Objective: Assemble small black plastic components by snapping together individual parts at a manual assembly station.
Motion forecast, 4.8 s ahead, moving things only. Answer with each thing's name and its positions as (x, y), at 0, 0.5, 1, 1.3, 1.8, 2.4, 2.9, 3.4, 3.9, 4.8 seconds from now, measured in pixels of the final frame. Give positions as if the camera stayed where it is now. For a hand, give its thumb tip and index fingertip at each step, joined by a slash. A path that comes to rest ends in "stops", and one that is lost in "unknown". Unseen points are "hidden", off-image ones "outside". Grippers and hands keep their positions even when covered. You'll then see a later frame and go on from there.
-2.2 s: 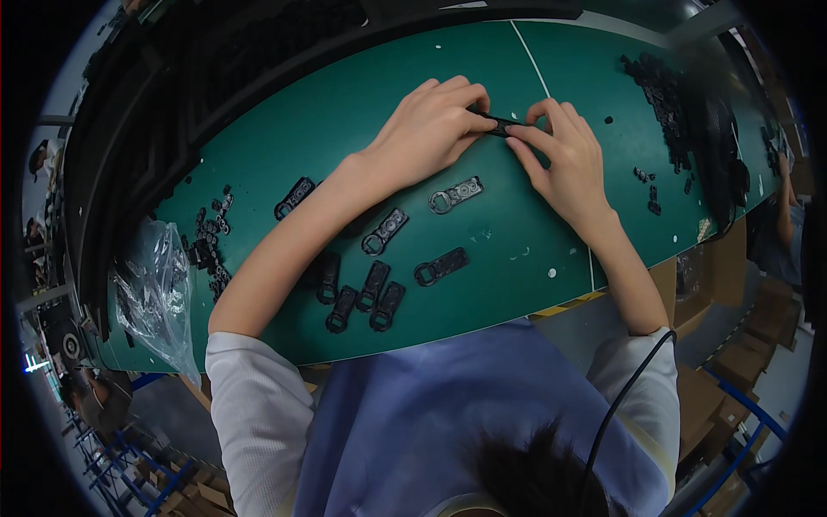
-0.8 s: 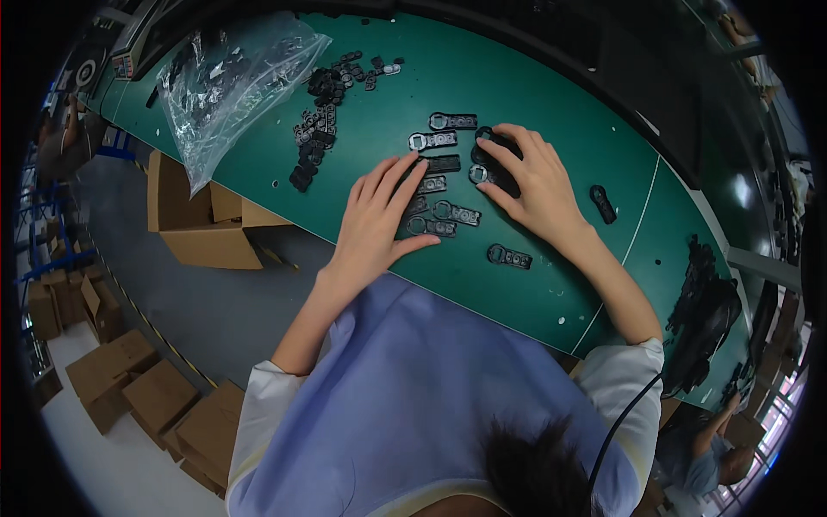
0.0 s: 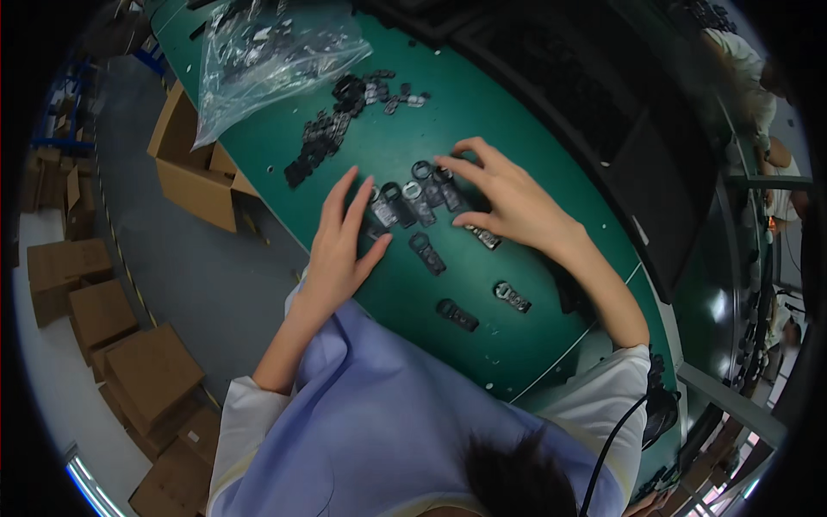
bunch of black plastic housings: (411, 202) (414, 195) (417, 203) (416, 210) (434, 177) (445, 170) (447, 169) (450, 165) (613, 69) hidden
black ring-ended plastic housing: (482, 234) (482, 234) (482, 234) (473, 264) stops
left hand: (388, 239)/(375, 181) (403, 227)/(388, 165) (412, 228)/(411, 168) (411, 238)/(409, 178) (432, 202)/(432, 146) (431, 196)/(440, 142) (427, 188)/(432, 136) (432, 180)/(438, 131) (599, 76)/(606, 46) (596, 102)/(613, 78)
right hand: (461, 208)/(447, 150) (461, 214)/(432, 158) (444, 229)/(428, 162) (437, 244)/(433, 176) (464, 224)/(457, 150) (458, 202)/(460, 136) (467, 200)/(463, 134) (460, 195)/(469, 145) (614, 84)/(630, 72) (600, 247)/(608, 225)

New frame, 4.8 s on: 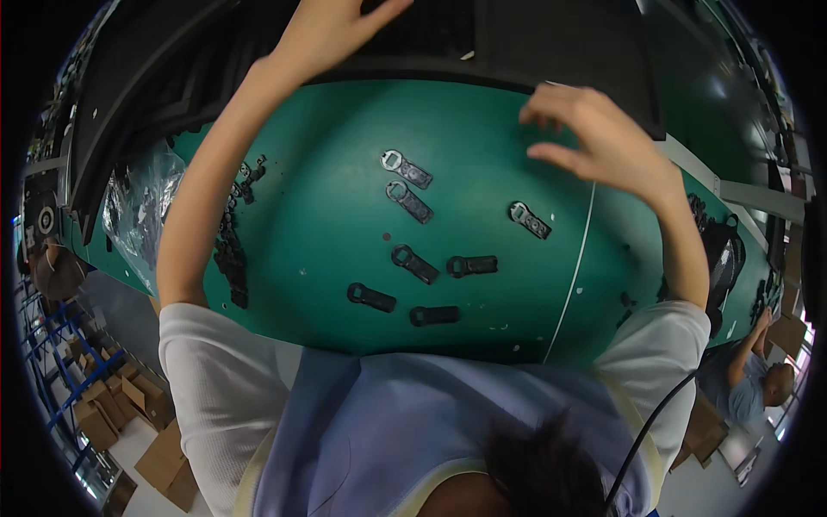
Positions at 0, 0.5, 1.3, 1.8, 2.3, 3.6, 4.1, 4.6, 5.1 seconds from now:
black ring-ended plastic housing: (530, 220) (435, 132) (430, 135) (408, 149) hidden hidden hidden hidden hidden
black ring-ended plastic housing: (472, 265) (472, 265) (472, 265) (472, 265) (417, 205) hidden hidden hidden hidden
black ring-ended plastic housing: (415, 264) (415, 264) (415, 264) (376, 277) (386, 220) hidden hidden hidden hidden
black ring-ended plastic housing: (434, 315) (434, 315) (367, 314) hidden hidden hidden hidden hidden hidden
black ring-ended plastic housing: (371, 297) (371, 297) (348, 310) hidden hidden hidden hidden hidden hidden
black ring-ended plastic housing: (408, 200) (408, 200) (408, 200) (401, 200) (419, 183) hidden hidden hidden hidden
left hand: (411, 11)/outside (411, 215)/(390, 175) (390, 319)/(371, 296) (432, 271)/(370, 232) (413, 226)/(374, 179) outside outside outside outside
right hand: (539, 148)/(531, 119) (429, 140)/(424, 111) (465, 127)/(465, 100) (437, 246)/(385, 206) (445, 217)/(380, 164) (399, 19)/outside outside outside outside

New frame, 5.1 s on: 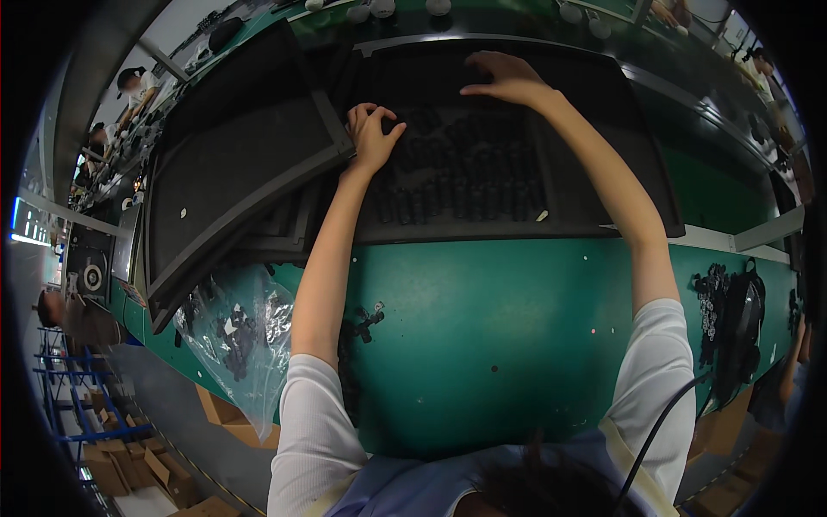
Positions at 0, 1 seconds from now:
left hand: (400, 126)/(391, 118) (457, 107)/(460, 86)
right hand: (462, 95)/(470, 63) (476, 112)/(477, 97)

